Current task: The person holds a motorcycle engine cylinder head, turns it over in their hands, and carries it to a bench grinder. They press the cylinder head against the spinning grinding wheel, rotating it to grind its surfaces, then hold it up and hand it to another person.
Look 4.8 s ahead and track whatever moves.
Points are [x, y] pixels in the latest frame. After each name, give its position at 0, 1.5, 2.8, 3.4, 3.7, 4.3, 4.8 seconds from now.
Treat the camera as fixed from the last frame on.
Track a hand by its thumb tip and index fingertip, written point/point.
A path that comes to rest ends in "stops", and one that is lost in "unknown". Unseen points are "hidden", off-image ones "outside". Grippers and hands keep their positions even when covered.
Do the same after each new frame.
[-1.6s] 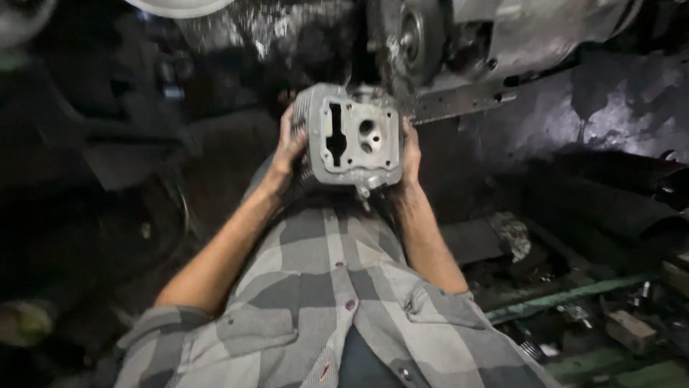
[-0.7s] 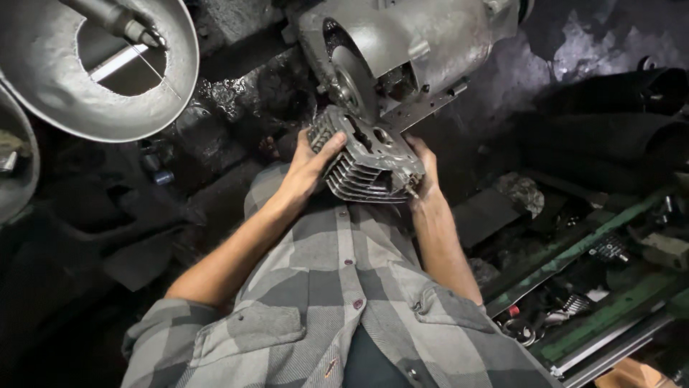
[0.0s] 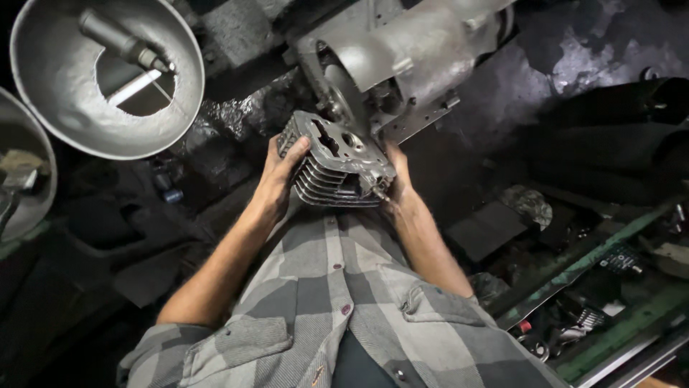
finned metal cylinder head: [337, 160] [335, 171] [320, 161] [334, 163] [320, 160] [363, 174] [348, 172]
left hand: [302, 138]/[296, 130] [330, 168]/[312, 148] [310, 154]/[294, 138] [327, 157]/[309, 140] [315, 154]/[292, 141] [348, 183]/[332, 138] [314, 139]/[331, 138]
right hand: [383, 134]/[351, 136] [364, 156]/[362, 149] [352, 148]/[350, 136] [365, 149]/[359, 144] [352, 136]/[339, 135] [378, 196]/[405, 161] [342, 178]/[363, 162]

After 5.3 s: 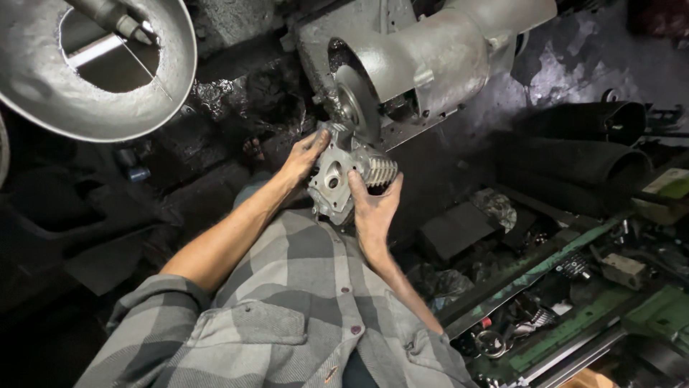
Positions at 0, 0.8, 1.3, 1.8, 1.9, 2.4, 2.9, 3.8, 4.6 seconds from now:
finned metal cylinder head: [348, 174] [326, 165] [327, 167] [323, 165] [330, 168] [399, 210] [401, 196] [358, 217] [344, 176]
left hand: [327, 131]/[338, 131] [300, 135]/[303, 124] [311, 145]/[293, 127] [305, 146]/[283, 127] [316, 148]/[293, 129] [371, 233]/[372, 177] [362, 203]/[361, 174] [297, 160]/[323, 169] [319, 195]/[299, 132]
right hand: [351, 175]/[374, 163] [351, 159]/[364, 138] [367, 156]/[362, 136] [358, 144]/[341, 140] [367, 154]/[355, 136] [431, 250]/[439, 203] [450, 177]/[428, 165] [384, 168]/[367, 171] [393, 160]/[364, 153]

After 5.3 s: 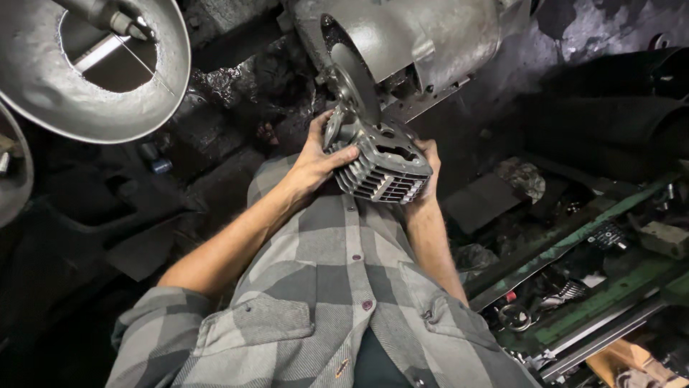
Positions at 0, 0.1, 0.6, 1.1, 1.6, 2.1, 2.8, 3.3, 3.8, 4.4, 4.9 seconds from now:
finned metal cylinder head: [379, 155] [378, 155] [349, 146] [455, 177] [388, 188] [349, 145] [431, 180] [357, 164] [373, 153] [414, 193] [350, 148]
left hand: [355, 152]/[335, 114] [355, 152]/[334, 111] [325, 154]/[298, 104] [398, 180]/[402, 150] [339, 175]/[361, 155] [316, 144]/[311, 119] [372, 166]/[393, 165] [330, 189]/[315, 138] [346, 146]/[346, 124] [360, 226]/[374, 148] [323, 146]/[293, 115]
right hand: [419, 140]/[385, 126] [419, 141]/[382, 128] [393, 121]/[354, 123] [497, 219]/[514, 183] [431, 159]/[406, 149] [396, 128]/[373, 125] [537, 226]/[525, 190] [399, 149]/[381, 117] [412, 144]/[394, 122] [454, 184]/[429, 152] [396, 130]/[378, 130]

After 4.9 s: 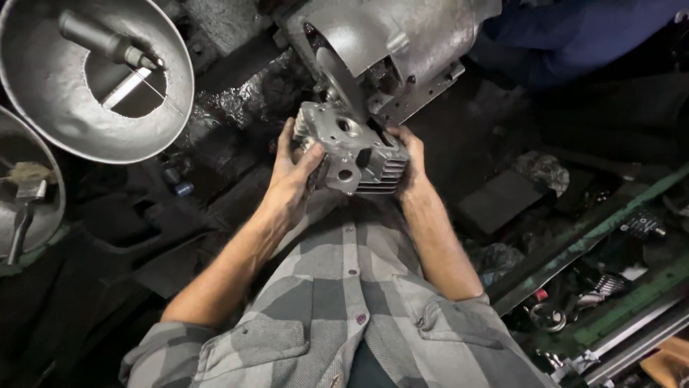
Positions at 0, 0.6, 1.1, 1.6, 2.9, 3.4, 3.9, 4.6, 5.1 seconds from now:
finned metal cylinder head: [349, 150] [432, 198] [425, 217] [358, 173] [415, 205] [333, 154] [366, 153] [409, 195] [325, 152]
left hand: [320, 148]/[291, 123] [386, 242]/[388, 162] [385, 220]/[415, 194] [293, 183]/[335, 171] [339, 164]/[384, 160] [312, 193]/[284, 138] [333, 157]/[326, 128] [356, 164]/[373, 156] [296, 175]/[276, 135]
right hand: [393, 129]/[376, 130] [465, 189]/[443, 181] [468, 175]/[438, 182] [399, 156]/[380, 146] [460, 167]/[430, 158] [369, 112]/[347, 112] [400, 125]/[371, 120] [459, 179]/[435, 139] [363, 123]/[350, 126]

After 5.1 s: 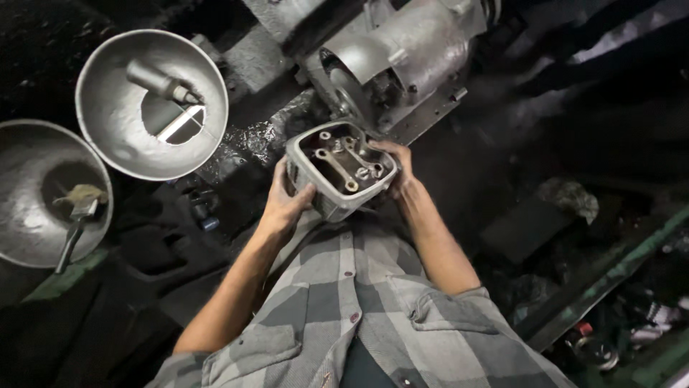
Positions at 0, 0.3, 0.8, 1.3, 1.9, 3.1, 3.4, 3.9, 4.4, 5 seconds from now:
finned metal cylinder head: [341, 169] [374, 172] [450, 198] [364, 188] [373, 173] [410, 171] [379, 180] [382, 194] [354, 178] [432, 212]
left hand: [314, 187]/[296, 153] [343, 175]/[335, 147] [404, 163]/[433, 170] [350, 205]/[350, 183] [344, 155]/[356, 166] [387, 180]/[419, 175] [363, 186]/[385, 182] [354, 180]/[364, 187] [331, 182]/[333, 170] [396, 201]/[406, 180]
right hand: [376, 142]/[364, 147] [414, 156]/[396, 157] [564, 217]/[531, 183] [385, 174]/[375, 152] [399, 161]/[402, 150] [403, 195]/[437, 156] [392, 193]/[411, 169] [409, 169]/[386, 157] [399, 174]/[373, 159] [463, 243]/[464, 216]

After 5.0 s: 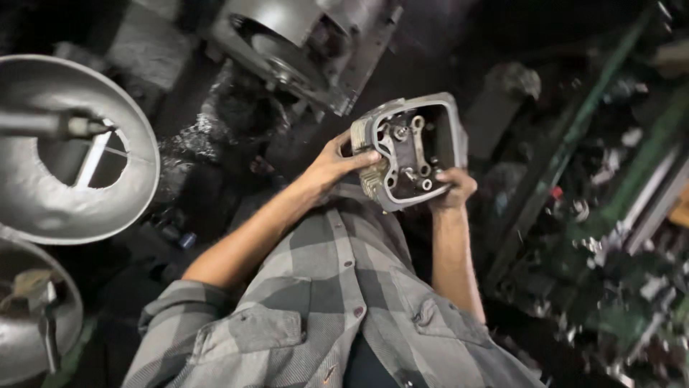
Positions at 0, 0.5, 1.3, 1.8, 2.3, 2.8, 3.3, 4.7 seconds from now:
finned metal cylinder head: [409, 151] [393, 195] [250, 276] [208, 233] hidden hidden hidden hidden
left hand: [375, 156]/[374, 129] [342, 230]/[389, 186] [279, 287]/[222, 264] [226, 224]/[179, 219] [198, 194]/[173, 191] [277, 219]/[274, 215] [384, 222]/[378, 209] [413, 122]/[401, 119]
right hand: [447, 169]/[438, 141] [421, 218]/[428, 167] [326, 205]/[309, 189] [421, 247]/[426, 244] unknown

